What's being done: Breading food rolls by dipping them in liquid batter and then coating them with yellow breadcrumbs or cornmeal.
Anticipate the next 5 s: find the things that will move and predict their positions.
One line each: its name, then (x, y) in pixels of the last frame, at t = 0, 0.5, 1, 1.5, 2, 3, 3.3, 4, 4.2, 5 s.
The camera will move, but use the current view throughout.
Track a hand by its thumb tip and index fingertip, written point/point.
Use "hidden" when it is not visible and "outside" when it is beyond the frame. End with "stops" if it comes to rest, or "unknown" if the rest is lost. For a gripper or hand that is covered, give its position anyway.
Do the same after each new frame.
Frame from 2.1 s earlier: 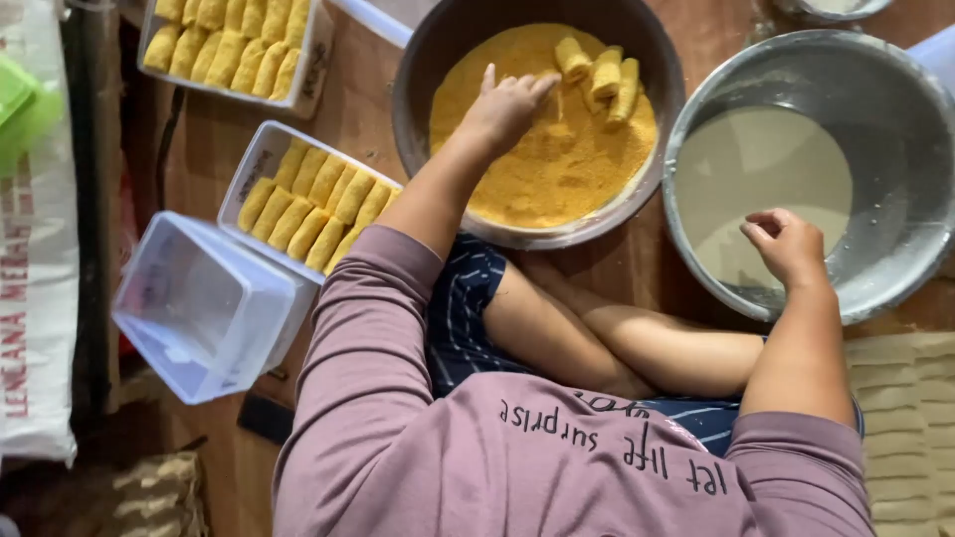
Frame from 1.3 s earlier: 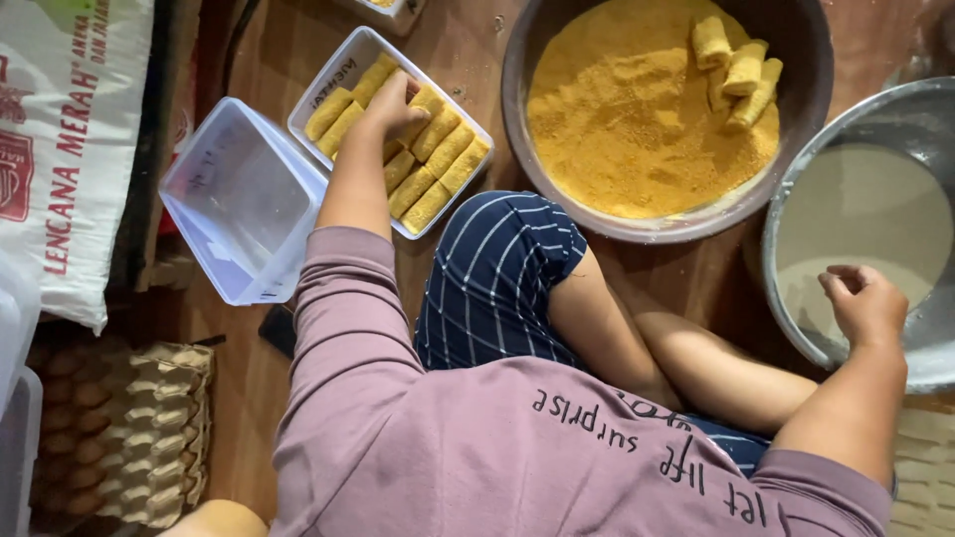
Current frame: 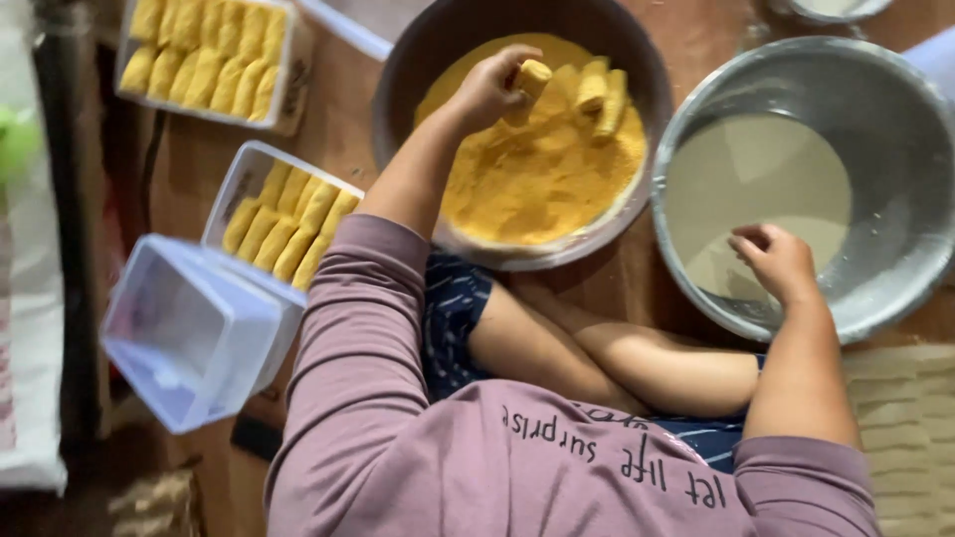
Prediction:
breaded yellow roll: (528, 87) (290, 176) (303, 183) (315, 186) stops
breaded yellow roll: (592, 85) (592, 85) (592, 85) (592, 85) (627, 72) (278, 162) (285, 170) (300, 174) stops
breaded yellow roll: (566, 90) (566, 90) (566, 90) (566, 90) (566, 90) (566, 90) (566, 90) (593, 88) (587, 90) (396, 128)
left hand: (520, 103)/(535, 60) (276, 194)/(273, 174) (293, 192)/(298, 185) (477, 93)/(465, 78) (630, 87)/(624, 59) (263, 180)/(253, 156) (272, 181)/(266, 165) (591, 88)/(610, 82) (593, 100)/(588, 100) (377, 151)/(383, 124)
right hand: (736, 244)/(739, 240) (728, 246)/(735, 246) (727, 246)/(730, 243) (747, 239)/(754, 233) (759, 231)/(760, 228) (712, 247)/(714, 245) (712, 247)/(714, 245) (750, 238)/(753, 235) (753, 238)/(754, 235) (721, 239)/(725, 240)

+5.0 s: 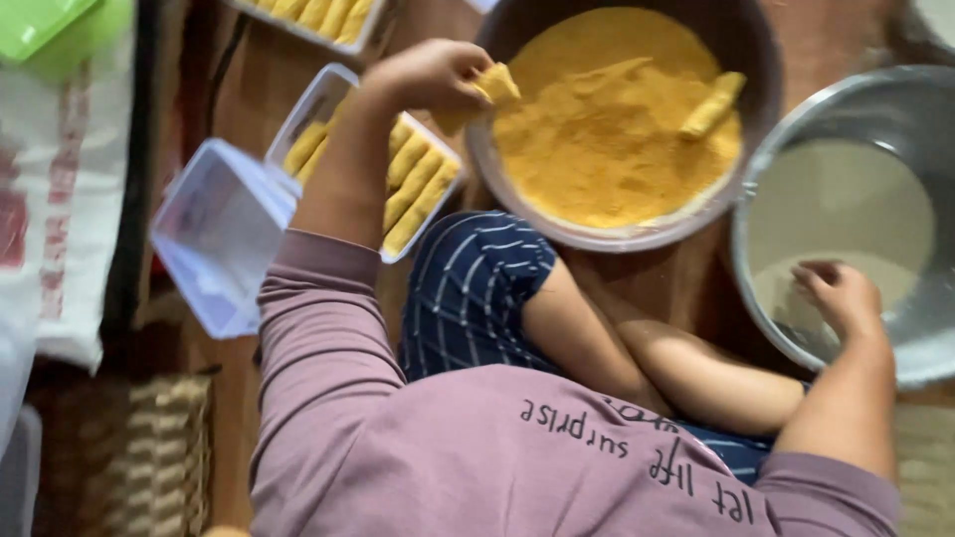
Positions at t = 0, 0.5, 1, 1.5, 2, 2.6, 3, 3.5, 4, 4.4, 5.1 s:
breaded yellow roll: (485, 90) (345, 86) (347, 91) (451, 102) stops
breaded yellow roll: (713, 106) (713, 106) (713, 106) (713, 106) (717, 103) (406, 160) (424, 201) hidden hidden hidden hidden
left hand: (474, 109)/(484, 82) (338, 98)/(324, 79) (363, 91)/(346, 87) (593, 33)/(596, 25) (732, 99)/(738, 106) (406, 185)/(400, 172) (416, 221)/(406, 212) (478, 197)/(471, 189) (901, 203)/(909, 193) (774, 200)/(789, 192) (763, 211)/(772, 203)
right hand: (801, 276)/(804, 277) (791, 286)/(795, 285) (807, 283)/(815, 285) (852, 281)/(860, 277) (837, 278)/(840, 274) (788, 269)/(793, 268) (771, 278)/(781, 276) outside outside outside outside

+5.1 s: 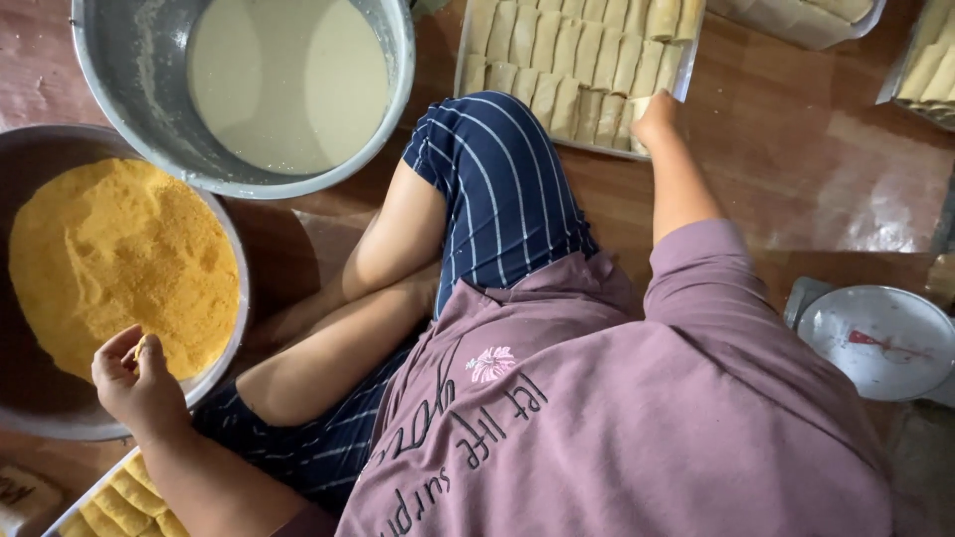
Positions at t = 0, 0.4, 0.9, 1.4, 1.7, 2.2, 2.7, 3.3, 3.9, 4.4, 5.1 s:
food roll: (642, 119) (640, 80) (320, 49) (262, 87) (241, 119) (292, 104) (172, 309) (162, 298) (155, 324) (159, 330) (15, 449)
left hand: (147, 342)/(136, 335) (145, 347)/(136, 337) (71, 327)/(56, 317) (115, 326)/(110, 317) (146, 316)/(140, 314) (179, 296)/(147, 273) (129, 318)/(168, 307) (64, 315)/(69, 316) (154, 316)/(151, 332) (195, 318)/(163, 304) (86, 396)/(36, 400)
right hand: (638, 125)/(658, 100) (657, 61)/(628, 55) (312, 54)/(307, 46) (233, 92)/(236, 83) (194, 141)/(197, 137) (220, 114)/(224, 89) (100, 321)/(91, 326) (229, 189)/(217, 182) (246, 166)/(235, 162) (236, 185)/(227, 178) (239, 200)/(238, 194)

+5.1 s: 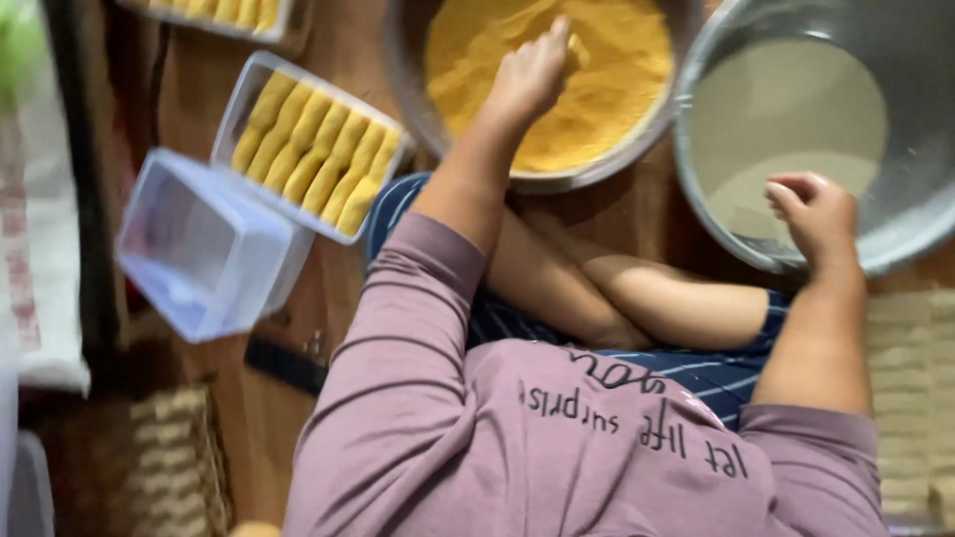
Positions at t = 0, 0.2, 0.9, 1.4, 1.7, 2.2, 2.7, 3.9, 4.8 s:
food roll: (571, 54) (425, 65) (392, 145) (389, 151) outside stops
clear Mentai container of breaded rolls: (309, 146) (309, 146) (309, 146) (309, 146) (315, 144) (221, 83) (196, 71) outside outside
left hand: (559, 73)/(562, 34) (417, 75)/(402, 59) (374, 180)/(351, 160) (368, 186)/(335, 161) (368, 200)/(334, 156) (277, 113)/(229, 66) (190, 107)/(161, 140) (257, 146)/(237, 121) (597, 155)/(564, 123)
right hand: (775, 191)/(774, 187) (756, 192)/(755, 190) (734, 208)/(735, 205) (734, 202)/(734, 197) (737, 200)/(739, 197) (731, 191)/(733, 190) (715, 187)/(716, 187) (751, 213)/(785, 193) unknown

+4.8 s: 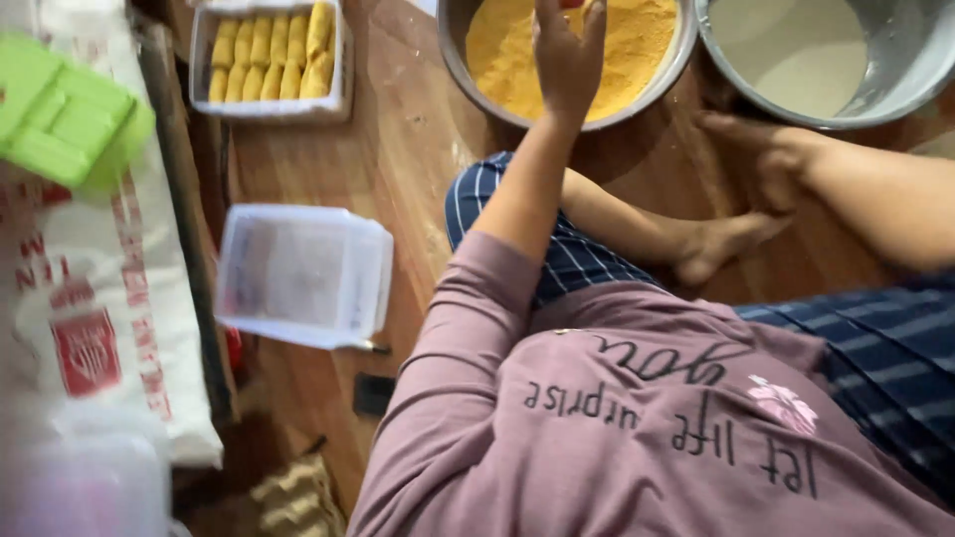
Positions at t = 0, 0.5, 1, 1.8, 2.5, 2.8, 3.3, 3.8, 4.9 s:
empty clear Mentai container: hidden outside outside outside outside outside (357, 48) (341, 95) (408, 79)
left hand: (601, 7)/outside (521, 8)/outside outside outside outside outside (382, 81)/(380, 81) (388, 121)/(385, 125) (571, 49)/(568, 32)

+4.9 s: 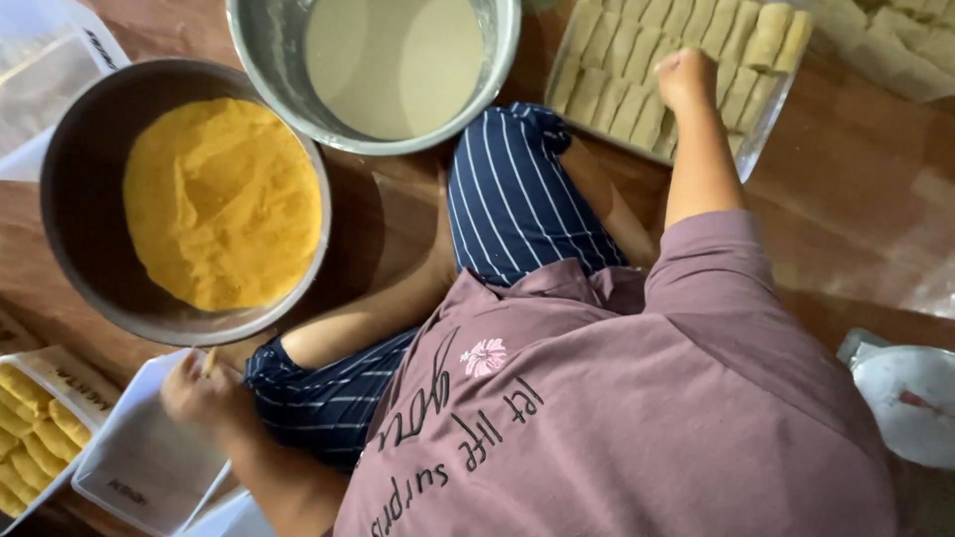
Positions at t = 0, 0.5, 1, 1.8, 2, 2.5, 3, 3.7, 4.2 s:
food roll: hidden (646, 120) (476, 24) (420, 61) (359, 85) (318, 227) (329, 222) (315, 221) (243, 174)
food roll: hidden hidden hidden hidden hidden (593, 112) (646, 109) (385, 85) (299, 115)
left hand: (216, 359)/(198, 358) (344, 271)/(330, 243) (291, 220)/(271, 207) (282, 254)/(259, 257) (287, 248)/(277, 254) (311, 236)/(294, 226) (278, 213)/(284, 200) (271, 243)/(272, 233) (309, 262)/(279, 255)
right hand: (662, 68)/(668, 70) (632, 101)/(643, 98) (439, 41)/(448, 26) (325, 58)/(317, 66) (289, 154)/(256, 106) (389, 90)/(373, 85) (642, 99)/(655, 103) (403, 73)/(414, 70) (320, 70)/(317, 69)

